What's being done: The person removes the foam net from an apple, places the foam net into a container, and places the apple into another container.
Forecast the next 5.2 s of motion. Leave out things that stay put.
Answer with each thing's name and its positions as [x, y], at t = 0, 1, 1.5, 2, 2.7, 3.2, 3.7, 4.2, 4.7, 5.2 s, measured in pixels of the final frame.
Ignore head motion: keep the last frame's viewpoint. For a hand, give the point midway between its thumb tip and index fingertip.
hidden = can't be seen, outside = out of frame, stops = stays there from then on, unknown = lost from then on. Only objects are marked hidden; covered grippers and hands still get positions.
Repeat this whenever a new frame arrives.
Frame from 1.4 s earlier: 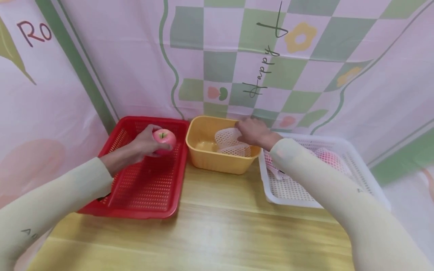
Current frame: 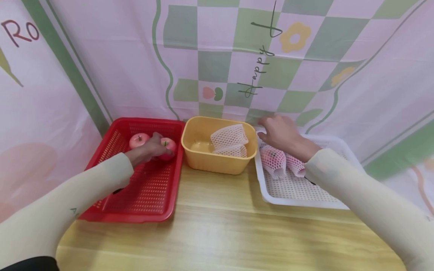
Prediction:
red apple: [273, 159] [273, 159] [273, 159] [273, 159] [270, 156] [270, 156] [269, 156] [269, 155] [272, 152] [283, 149]
white foam net: [274, 163] [274, 163] [274, 163] [274, 163] [273, 162] [272, 163] [272, 163] [272, 163] [275, 159] [286, 156]
left hand: [176, 145] [176, 142] [177, 139] [177, 137] [177, 134] [185, 141] [198, 153] [205, 163] [208, 168] [213, 178]
right hand: [268, 129] [289, 150] [289, 157] [286, 163] [281, 165] [278, 164] [276, 163] [277, 162] [283, 158] [293, 155]

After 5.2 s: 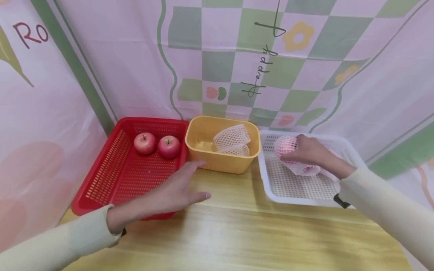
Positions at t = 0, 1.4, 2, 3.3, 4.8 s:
red apple: [288, 148] [285, 179] [277, 205] [257, 232] [244, 234]
white foam net: [290, 155] [285, 182] [274, 204] [255, 232] [246, 236]
left hand: [216, 178] [230, 204] [235, 212] [241, 217] [251, 233]
right hand: [296, 154] [292, 179] [285, 206] [267, 234] [254, 232]

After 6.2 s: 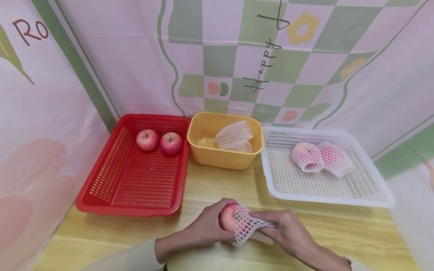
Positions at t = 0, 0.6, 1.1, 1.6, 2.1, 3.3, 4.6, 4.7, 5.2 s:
red apple: [232, 219] [226, 219] [226, 221] [220, 215] [210, 197] [168, 154] [148, 157] [146, 159] [144, 160]
white foam net: [250, 224] [257, 221] [264, 201] [258, 167] [243, 138] [219, 135] [209, 142] [208, 142] [215, 142]
left hand: [247, 221] [243, 220] [241, 221] [236, 215] [224, 197] [178, 148] [162, 152] [161, 154] [153, 156]
right hand: [259, 223] [270, 217] [279, 198] [278, 163] [259, 132] [228, 128] [221, 144] [221, 142] [229, 133]

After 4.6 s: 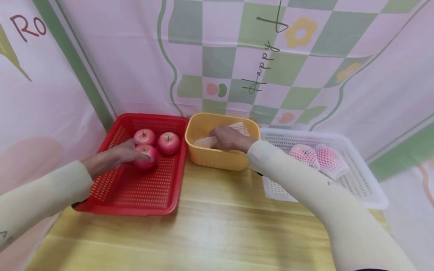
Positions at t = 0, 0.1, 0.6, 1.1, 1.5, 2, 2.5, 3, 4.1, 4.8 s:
left hand: [160, 152] [159, 154] [151, 156] [146, 155] [146, 157] [144, 153] [145, 143] [154, 140] [182, 152] [204, 176]
right hand: [219, 145] [219, 143] [227, 134] [242, 129] [259, 125] [285, 125] [311, 134] [322, 146] [313, 163] [306, 162]

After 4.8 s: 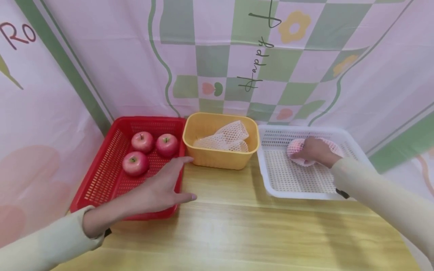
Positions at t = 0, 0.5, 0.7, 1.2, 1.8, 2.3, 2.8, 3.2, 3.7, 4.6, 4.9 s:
red apple: [300, 151] [300, 150] [299, 151] [295, 153] [300, 150] [307, 158] [313, 176] [314, 199] [305, 218] [279, 231] [274, 231]
white foam net: [301, 154] [301, 153] [300, 154] [297, 157] [301, 153] [306, 160] [310, 176] [309, 199] [302, 218] [276, 231] [272, 231]
left hand: [202, 176] [212, 187] [214, 190] [216, 193] [221, 197] [229, 205] [234, 212] [239, 215] [243, 214] [257, 220] [262, 227]
right hand: [306, 158] [304, 157] [304, 157] [303, 159] [311, 149] [316, 159] [319, 175] [316, 199] [309, 220] [285, 232] [280, 233]

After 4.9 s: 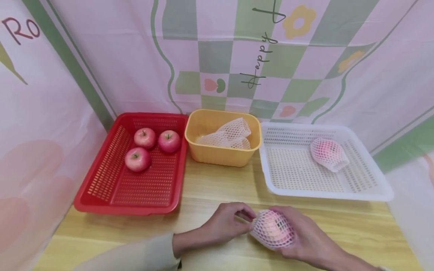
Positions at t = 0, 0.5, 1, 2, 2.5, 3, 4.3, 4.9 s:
red apple: [275, 229] [273, 229] [270, 230] [259, 225] [256, 224] [252, 219] [234, 209] [208, 186]
white foam net: [273, 229] [271, 229] [270, 230] [265, 228] [263, 227] [264, 224] [277, 195] [266, 154]
left hand: [263, 224] [266, 223] [268, 226] [269, 224] [266, 223] [264, 220] [248, 206] [221, 182]
right hand: [281, 230] [279, 230] [276, 230] [268, 224] [269, 222] [272, 221] [295, 193] [283, 149]

